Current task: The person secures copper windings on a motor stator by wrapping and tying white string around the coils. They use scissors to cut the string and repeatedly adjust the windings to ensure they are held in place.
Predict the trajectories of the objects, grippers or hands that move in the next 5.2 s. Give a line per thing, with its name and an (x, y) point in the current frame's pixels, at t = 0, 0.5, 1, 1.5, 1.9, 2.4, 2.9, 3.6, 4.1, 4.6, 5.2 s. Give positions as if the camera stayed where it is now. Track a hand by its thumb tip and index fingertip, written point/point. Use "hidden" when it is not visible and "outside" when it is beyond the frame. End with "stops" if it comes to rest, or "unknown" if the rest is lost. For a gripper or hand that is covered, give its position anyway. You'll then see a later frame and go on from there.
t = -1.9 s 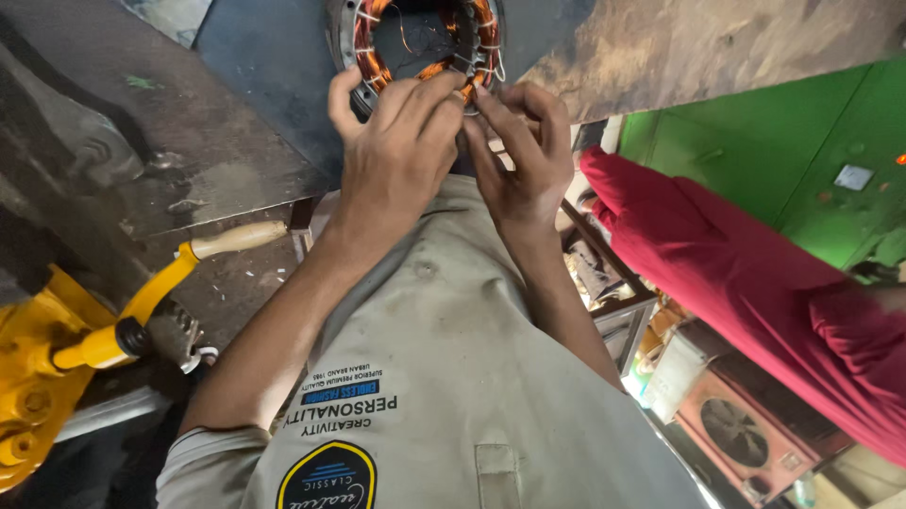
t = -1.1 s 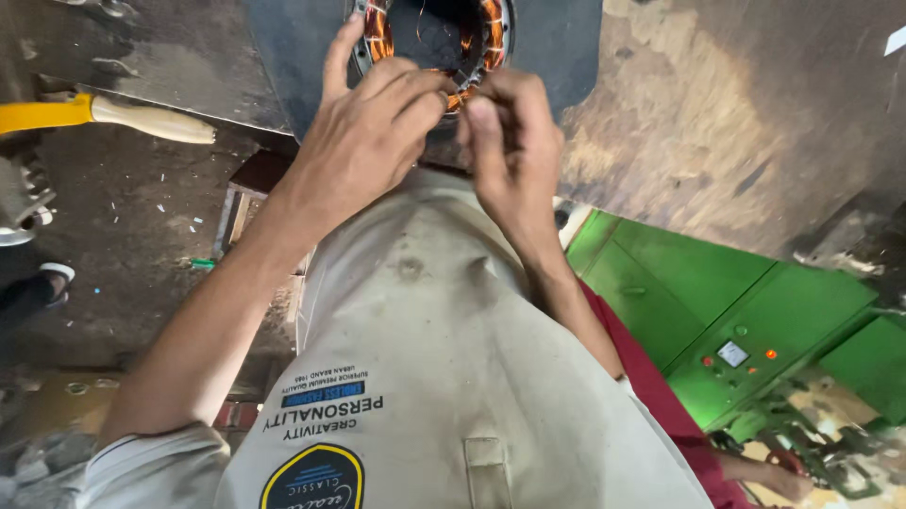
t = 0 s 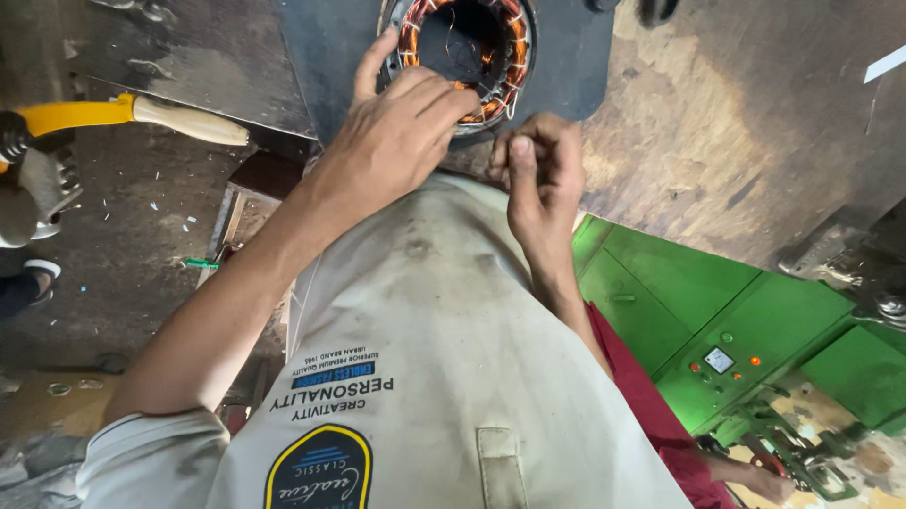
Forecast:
thin bent wire needle: hidden hidden hidden hidden hidden hidden hidden (486, 136) (492, 127) (478, 65) (488, 145)
left hand: (448, 129)/(471, 101) (447, 132)/(453, 97) (444, 121)/(461, 92) (461, 124)/(460, 95) (476, 123)/(475, 112) (483, 117)/(484, 95) (473, 130)/(473, 100) (471, 125)/(467, 95) (475, 111)/(473, 81) (471, 119)/(468, 71) (449, 118)/(471, 65)
right hand: (518, 139)/(522, 131) (517, 145)/(521, 134) (466, 161)/(481, 137) (518, 135)/(522, 121) (492, 147)/(503, 146) (538, 99)/(537, 72) (500, 103)/(492, 98) (518, 87)/(500, 77) (511, 97)/(491, 85) (502, 86)/(491, 41) (524, 184)/(523, 194)

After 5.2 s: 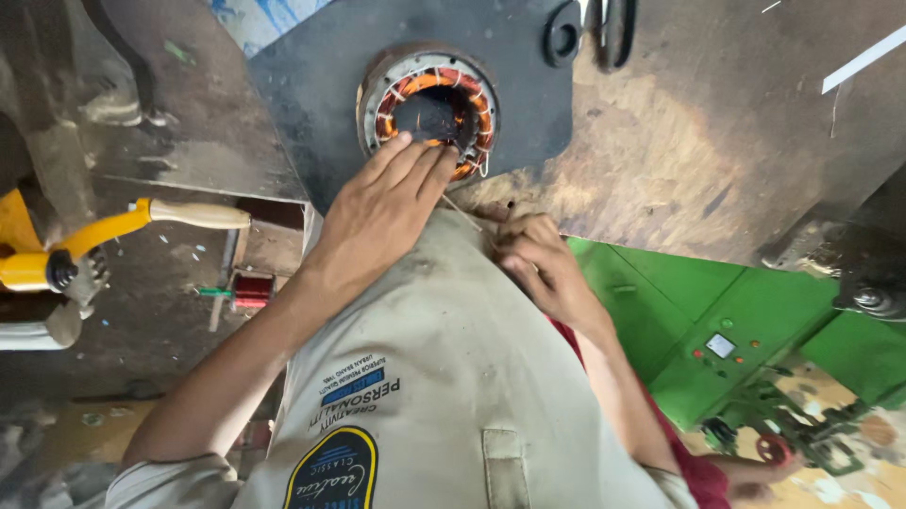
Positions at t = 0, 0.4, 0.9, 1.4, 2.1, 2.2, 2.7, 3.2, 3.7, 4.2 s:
thin bent wire needle: (470, 221) (506, 188) (550, 150) (592, 113) stops
left hand: (431, 197)/(448, 148) (430, 196)/(458, 158) (443, 196)/(458, 152) (445, 196)/(455, 163) (464, 183)/(486, 153) (463, 192)/(473, 166) (431, 222)/(439, 200) (421, 233)/(439, 202) (478, 189)/(496, 158) (490, 177)/(491, 151)
right hand: (506, 256)/(506, 258) (627, 254)/(584, 286) (577, 133)/(590, 125) (481, 186)/(494, 173) (530, 203)/(542, 173) (595, 174)/(617, 144) outside outside outside (770, 103)/(780, 100)

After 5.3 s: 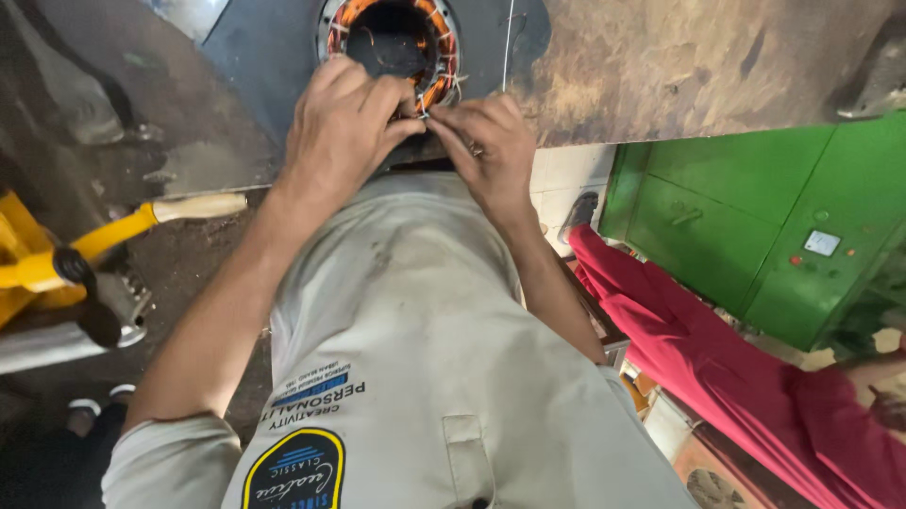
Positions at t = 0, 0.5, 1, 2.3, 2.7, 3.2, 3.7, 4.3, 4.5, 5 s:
long white string: (504, 85) (463, 144) (494, 74) (490, 125) (440, 100) (451, 51) (448, 51) (479, 61) (478, 68) (471, 69)
left hand: (417, 132)/(400, 97) (410, 128)/(405, 99) (413, 120)/(392, 97) (407, 107)/(390, 88) (406, 102)/(387, 62) (422, 110)/(401, 58) (423, 119)/(408, 71) (479, 55)/(482, 42) (495, 34)/(494, 22) (487, 32)/(499, 26)
right hand: (433, 125)/(437, 107) (443, 127)/(455, 119) (439, 129)/(415, 87) (530, 100)/(512, 99) (484, 72)/(455, 70) (460, 63)/(458, 44) (444, 66)/(451, 61) (472, 79)/(470, 76) (475, 84)/(472, 81) (449, 88)/(445, 83)

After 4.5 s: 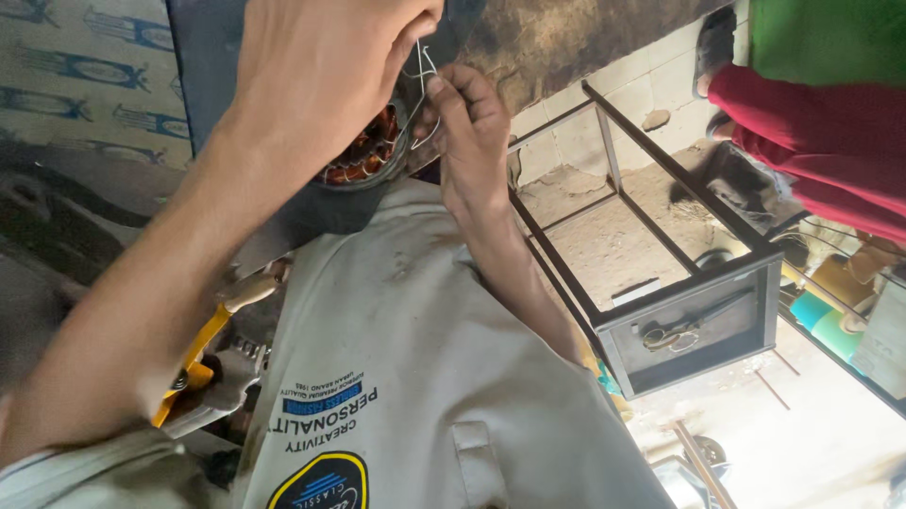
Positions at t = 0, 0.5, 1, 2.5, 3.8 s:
long white string: (423, 73) (414, 81) (414, 83) (410, 95) (394, 43)
left hand: (413, 44)/(406, 31) (406, 43)/(416, 29) (408, 44)/(464, 27) (406, 107)/(398, 103) (369, 113)/(375, 74)
right hand: (436, 82)/(433, 78) (404, 108)/(402, 99) (401, 115)/(400, 108) (400, 126)/(403, 116) (379, 155)/(413, 133)

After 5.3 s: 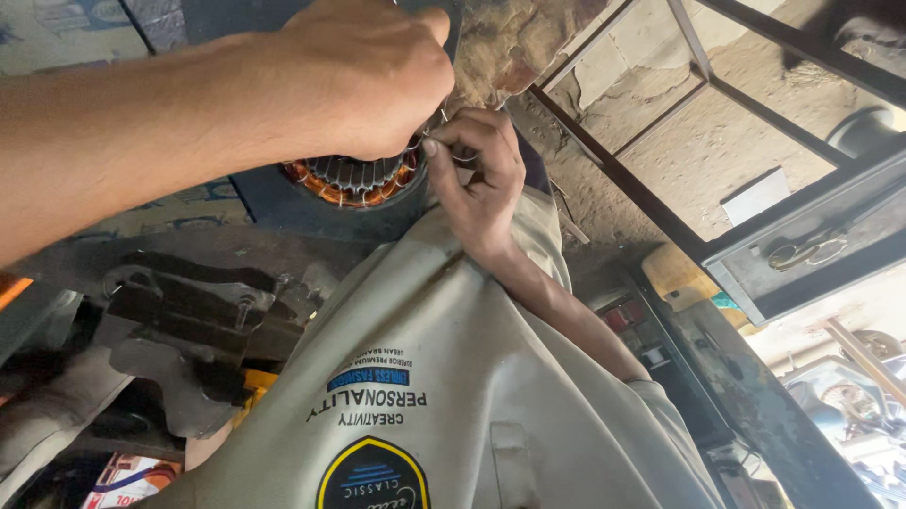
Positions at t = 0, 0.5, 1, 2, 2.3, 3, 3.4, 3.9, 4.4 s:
long white string: (437, 127) (396, 22) (439, 125) (451, 99) (443, 103) (427, 138) (420, 133) (414, 127) (410, 134)
left hand: (381, 126)/(386, 93) (393, 129)/(394, 104) (402, 135)/(397, 96) (431, 114)/(405, 101) (409, 133)/(401, 119) (408, 135)/(401, 117) (396, 134)/(393, 118) (396, 114)/(395, 100) (383, 115)/(395, 98)
right hand: (431, 144)/(445, 134) (448, 134)/(445, 129) (445, 133)/(449, 126) (441, 137)/(453, 124) (437, 138)/(445, 124) (428, 144)/(445, 130) (429, 142)/(440, 124) (419, 144)/(435, 129) (419, 142)/(436, 131)

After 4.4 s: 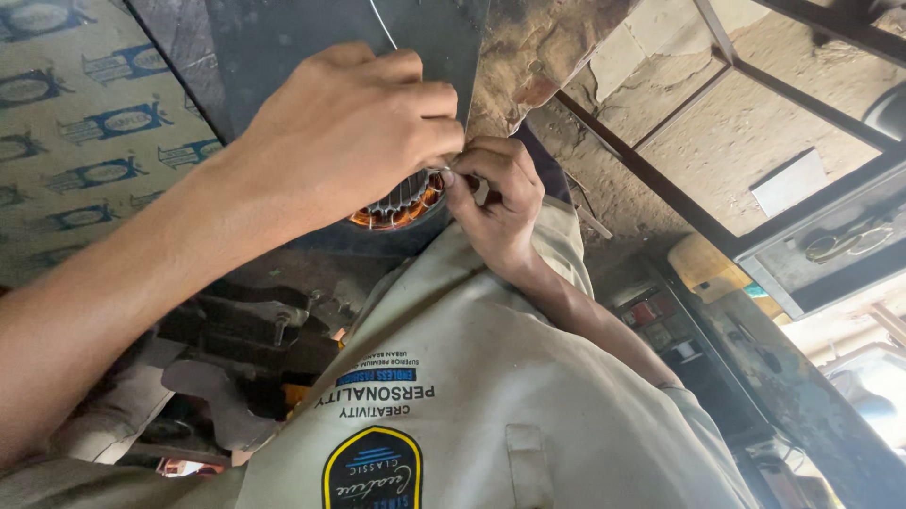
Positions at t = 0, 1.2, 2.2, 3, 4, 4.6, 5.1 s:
long white string: (442, 168) (456, 130) (456, 128) (450, 143) outside (417, 1) (467, 86)
left hand: (418, 153)/(430, 137) (423, 79)/(442, 53) (441, 104)/(439, 80) (417, 119)/(443, 104) (442, 128)/(459, 115) (459, 119)/(487, 88) (498, 126)/(481, 84)
right hand: (447, 173)/(464, 163) (450, 163)/(468, 150) (454, 159)/(472, 147) (451, 151)/(464, 138) (464, 156)/(474, 145) (469, 147)/(478, 132) (463, 144)/(467, 136)

